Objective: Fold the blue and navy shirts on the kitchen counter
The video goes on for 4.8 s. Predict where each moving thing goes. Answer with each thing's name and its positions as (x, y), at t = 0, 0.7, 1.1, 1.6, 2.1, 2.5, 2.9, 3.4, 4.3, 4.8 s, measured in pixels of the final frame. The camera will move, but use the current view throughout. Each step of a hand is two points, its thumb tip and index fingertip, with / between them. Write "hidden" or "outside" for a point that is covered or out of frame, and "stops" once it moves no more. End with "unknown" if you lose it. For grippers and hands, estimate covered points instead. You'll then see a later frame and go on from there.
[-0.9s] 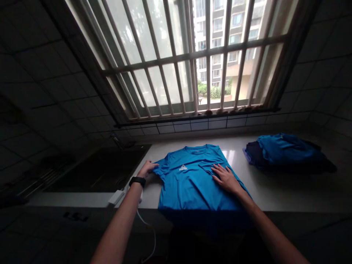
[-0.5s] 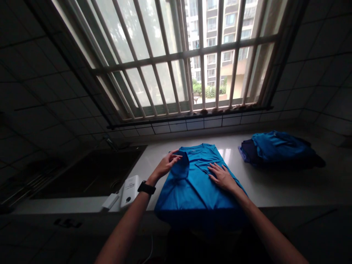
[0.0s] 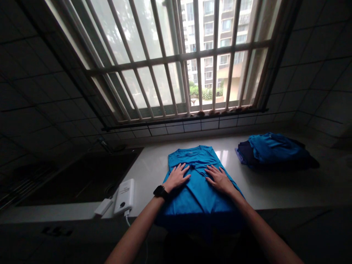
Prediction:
left hand: (190, 176)/(189, 167) (193, 168)/(193, 160) (184, 165)/(179, 159) stops
right hand: (207, 178)/(203, 170) (204, 178)/(203, 168) (209, 156)/(212, 148) (208, 154)/(209, 149) (209, 154)/(210, 154) (208, 155)/(208, 152) (208, 155)/(210, 151) (208, 154)/(210, 150) (207, 153)/(209, 149) (202, 145)/(201, 144)

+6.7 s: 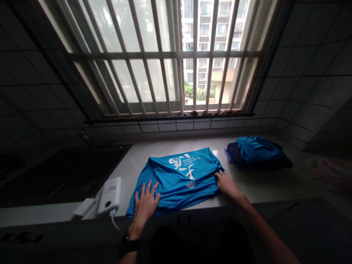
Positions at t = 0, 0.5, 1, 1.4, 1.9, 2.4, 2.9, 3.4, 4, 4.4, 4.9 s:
blue T-shirt with white calligraphy print: (179, 179) (183, 174) (186, 179) (190, 178) (189, 180) (190, 178) (188, 172) (188, 172) (187, 171) (185, 172) (183, 176)
left hand: (156, 193)/(157, 183) (168, 184)/(167, 175) (181, 196)/(176, 187) (167, 219)/(180, 196) (161, 215)/(176, 203) (164, 182)/(169, 177) (176, 175)/(176, 168) (174, 174)/(173, 166) (175, 174)/(172, 166) (176, 178)/(167, 172) (179, 185)/(168, 182)
right hand: (219, 179)/(214, 174) (198, 180)/(199, 172) (207, 168)/(201, 163) (205, 219)/(199, 194) (218, 213)/(201, 203) (222, 179)/(212, 169) (199, 180)/(197, 173) (199, 181)/(196, 173) (191, 190)/(189, 182) (196, 182)/(193, 178) (199, 180)/(195, 174)

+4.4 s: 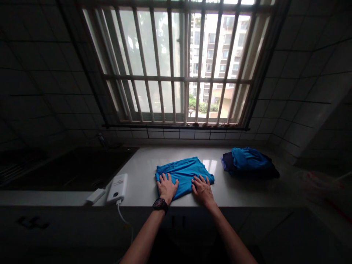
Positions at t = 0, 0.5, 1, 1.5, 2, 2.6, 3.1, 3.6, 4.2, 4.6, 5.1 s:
blue T-shirt with white calligraphy print: (184, 175) (182, 178) (179, 185) (180, 184) (178, 186) (179, 185) (178, 190) (179, 183) (183, 182) (158, 169) (155, 165)
left hand: (175, 180)/(167, 174) (177, 186)/(167, 183) (178, 201)/(167, 198) (170, 196)/(165, 189) (173, 202)/(166, 192) (159, 210)/(175, 198) (157, 204)/(166, 198) (175, 188)/(175, 180) (172, 183)/(172, 173) (148, 166)/(143, 157) (165, 167)/(163, 162)
right hand: (193, 185)/(190, 181) (195, 183)/(193, 178) (190, 191)/(187, 183) (190, 194)/(187, 187) (193, 186)/(191, 179) (196, 213)/(189, 198) (200, 202)/(193, 199) (189, 194)/(188, 185) stops

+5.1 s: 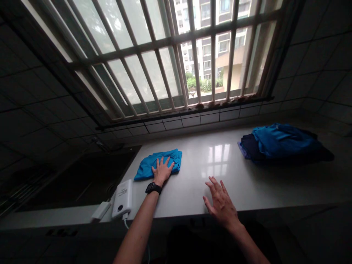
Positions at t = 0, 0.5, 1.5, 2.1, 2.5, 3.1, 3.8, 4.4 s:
blue T-shirt with white calligraphy print: (159, 164) (156, 157) stops
blue T-shirt with red star patch: (286, 139) (286, 139) (291, 139) (267, 117) (209, 160) (208, 175) (222, 182) (227, 182)
left hand: (173, 163)/(169, 157) (170, 154)/(167, 152) (191, 194)/(191, 191) (189, 191)/(190, 188) (191, 192)/(186, 175) (190, 191)/(194, 192) (190, 190)/(190, 184) (190, 190)/(191, 182)
right hand: (206, 196)/(204, 185) (203, 194)/(204, 182) (257, 135)/(265, 131) (263, 79)/(261, 87) (217, 106)/(221, 115) (222, 170)/(215, 157) (219, 149)/(222, 154) (226, 169)/(229, 162)

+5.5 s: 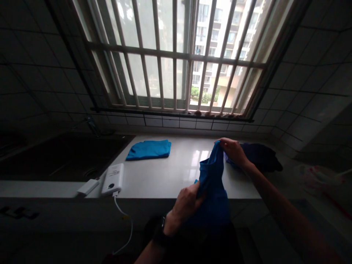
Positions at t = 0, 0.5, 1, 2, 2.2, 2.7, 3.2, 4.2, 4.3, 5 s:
blue T-shirt with red star patch: (212, 189) (212, 180) (204, 190) (190, 181) stops
left hand: (207, 195)/(208, 191) (206, 183)/(202, 151) (196, 173)/(193, 174) (177, 172)/(177, 164) (182, 174)/(184, 166) (181, 173)/(178, 163) (158, 167)/(155, 164) (179, 169)/(178, 161) (180, 170)/(180, 163) (182, 169)/(180, 166)
right hand: (214, 144)/(215, 148) (221, 141)/(214, 141) unknown

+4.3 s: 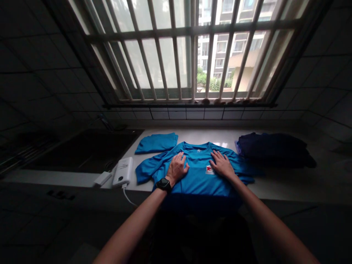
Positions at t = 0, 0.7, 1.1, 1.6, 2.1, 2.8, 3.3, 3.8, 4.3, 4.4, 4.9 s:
blue T-shirt with red star patch: (198, 175) (197, 176) (197, 176) (197, 176) (197, 176) (196, 174) (196, 175) (195, 176) (195, 177) (196, 176) (190, 179)
right hand: (210, 160)/(210, 153) (211, 160)/(211, 152) (211, 159)/(211, 152) (211, 159)/(211, 152) (210, 159)/(211, 151) (239, 161)/(240, 160) (239, 154)/(238, 152) (238, 158)/(242, 162) (234, 160)/(237, 160) (235, 162)/(235, 158) (215, 164)/(211, 162)

